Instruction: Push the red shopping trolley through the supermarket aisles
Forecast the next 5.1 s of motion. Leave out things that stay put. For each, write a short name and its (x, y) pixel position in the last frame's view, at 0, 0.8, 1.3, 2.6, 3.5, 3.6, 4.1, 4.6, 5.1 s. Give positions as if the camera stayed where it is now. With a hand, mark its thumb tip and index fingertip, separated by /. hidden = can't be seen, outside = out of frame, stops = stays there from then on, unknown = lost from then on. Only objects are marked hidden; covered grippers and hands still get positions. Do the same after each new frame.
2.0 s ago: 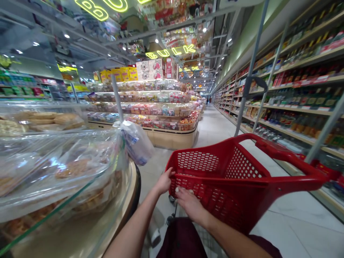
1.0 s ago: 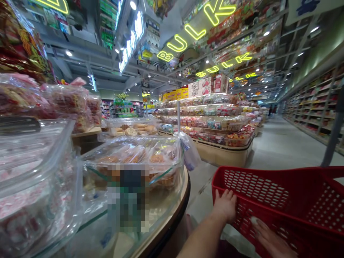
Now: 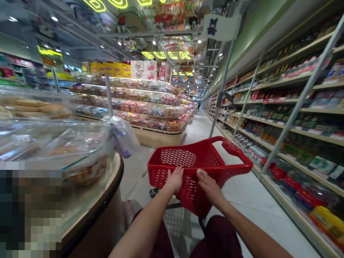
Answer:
crumpled white wipe: (199, 173) (226, 174) (224, 181) (218, 169) (196, 180) (194, 183) (165, 172) (166, 175) (187, 193)
left hand: (179, 182)/(184, 169) (183, 183)/(187, 170) (182, 184)/(187, 171) (183, 185)/(188, 172) (175, 181)/(181, 169) (168, 180)/(174, 168) (152, 175)/(157, 165) (156, 179)/(159, 168) (178, 182)/(180, 170)
right hand: (201, 186)/(196, 187) (229, 186)/(221, 183) (233, 186)/(225, 184) (220, 185)/(214, 182) (199, 189)/(194, 187) (194, 190)/(190, 188) (165, 184)/(161, 183) (168, 187)/(162, 187) (192, 196)/(185, 193)

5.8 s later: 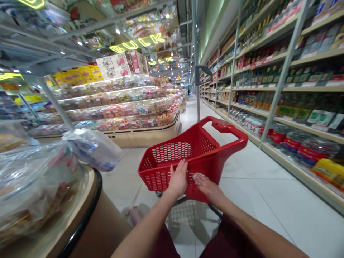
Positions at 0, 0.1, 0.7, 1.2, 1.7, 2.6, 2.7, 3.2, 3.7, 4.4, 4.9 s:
red shopping trolley: (191, 161) (187, 157) (185, 160) (184, 160) (185, 157) (188, 159) (188, 159) (192, 159) (195, 160) stops
crumpled white wipe: (197, 178) (197, 168) (221, 158) (210, 168) (196, 151) (156, 166) (152, 164) (149, 168) (144, 168) (170, 166) (167, 166)
left hand: (182, 177)/(187, 161) (183, 177)/(187, 160) (181, 177)/(186, 161) (196, 177)/(197, 162) (194, 162)/(198, 151) (154, 171)/(161, 162) (151, 170)/(157, 161) (149, 176)/(155, 165) (149, 175)/(154, 164) (169, 172)/(176, 162) (169, 172)/(175, 161)
right hand: (200, 181)/(195, 182) (201, 180)/(196, 179) (226, 169)/(218, 168) (218, 177)/(211, 169) (218, 151)/(214, 140) (211, 151)/(209, 151) (211, 152)/(209, 152) (217, 152)/(215, 154) (221, 153)/(220, 154) stops

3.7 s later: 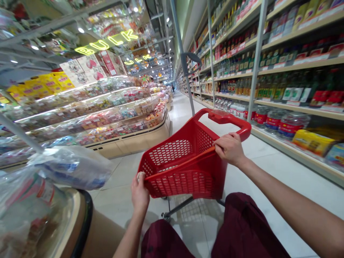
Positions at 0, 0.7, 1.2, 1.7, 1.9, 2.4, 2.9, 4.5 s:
red shopping trolley: (192, 157) (193, 157) (193, 157) (191, 158) (190, 157) (193, 156) (191, 157) (185, 155)
crumpled white wipe: (140, 176) (168, 168) (164, 169) (168, 165) (170, 163) (173, 162) (165, 163) hidden
left hand: (146, 182)/(151, 170) (168, 175)/(173, 162) (167, 175)/(172, 162) unknown
right hand: (217, 144)/(215, 146) (218, 146)/(217, 147) (218, 146)/(217, 147) (215, 145)/(215, 147) (214, 145)/(214, 147) (208, 151)/(206, 151) (207, 150)/(206, 150) (199, 151)/(196, 149)

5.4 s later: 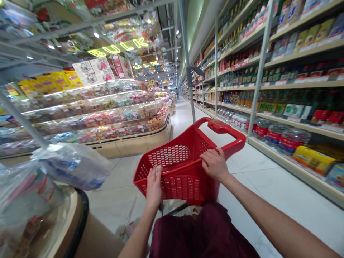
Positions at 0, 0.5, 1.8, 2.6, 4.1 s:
crumpled white wipe: (159, 170) (147, 173) (158, 171) (190, 158) (139, 176)
left hand: (161, 178)/(166, 166) (152, 181)/(156, 168) (165, 175)/(167, 164) (190, 168)/(194, 155) (146, 183)/(145, 171)
right hand: (203, 159)/(200, 158) (203, 159)/(200, 158) (185, 174)/(182, 163) (222, 153)/(216, 145) (189, 177)/(182, 166)

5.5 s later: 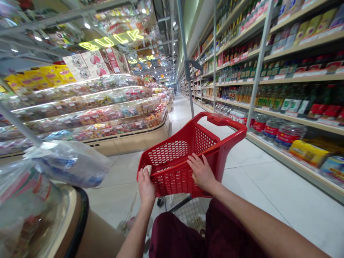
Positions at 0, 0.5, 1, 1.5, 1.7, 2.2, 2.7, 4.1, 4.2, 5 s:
crumpled white wipe: (147, 171) (169, 163) (169, 166) (169, 169) (182, 163) (194, 155) (223, 134) (217, 169) (218, 159) (198, 173)
left hand: (148, 180)/(149, 167) (169, 168)/(165, 159) (168, 167)/(171, 165) (163, 178)/(165, 167) (164, 184)/(165, 168) (173, 186)/(174, 167) (171, 185)/(173, 167) (196, 175)/(198, 158) (196, 176)/(197, 158) (179, 184)/(181, 166)
right hand: (194, 172)/(187, 161) (174, 176)/(169, 166) (174, 170)/(170, 158) (170, 173)/(165, 169) (189, 168)/(181, 163) (199, 157)/(193, 154) (224, 139)/(218, 135) (223, 169)/(214, 163) (224, 166)/(216, 159) (203, 176)/(195, 171)

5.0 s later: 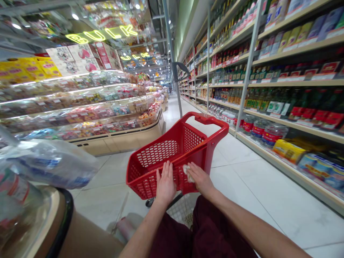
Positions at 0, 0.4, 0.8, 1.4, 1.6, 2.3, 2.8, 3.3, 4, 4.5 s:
crumpled white wipe: (188, 171) (171, 180) (148, 187) (157, 172) (166, 186) (181, 172) (194, 175) (206, 154) (200, 142) (186, 144)
left hand: (169, 183)/(172, 164) (149, 191)/(150, 173) (132, 201)/(131, 182) (140, 195)/(139, 177) (148, 193)/(148, 173) (169, 184)/(171, 164) (177, 178)/(180, 160) (182, 175)/(185, 158) (175, 177)/(177, 158) (172, 173)/(175, 155)
right hand: (192, 174)/(184, 169) (175, 185)/(169, 181) (155, 195)/(147, 190) (162, 182)/(156, 176) (171, 188)/(164, 184) (189, 176)/(181, 170) (200, 172)/(192, 167) (213, 160)/(207, 152) (205, 143)/(198, 138) (192, 142)/(187, 142)

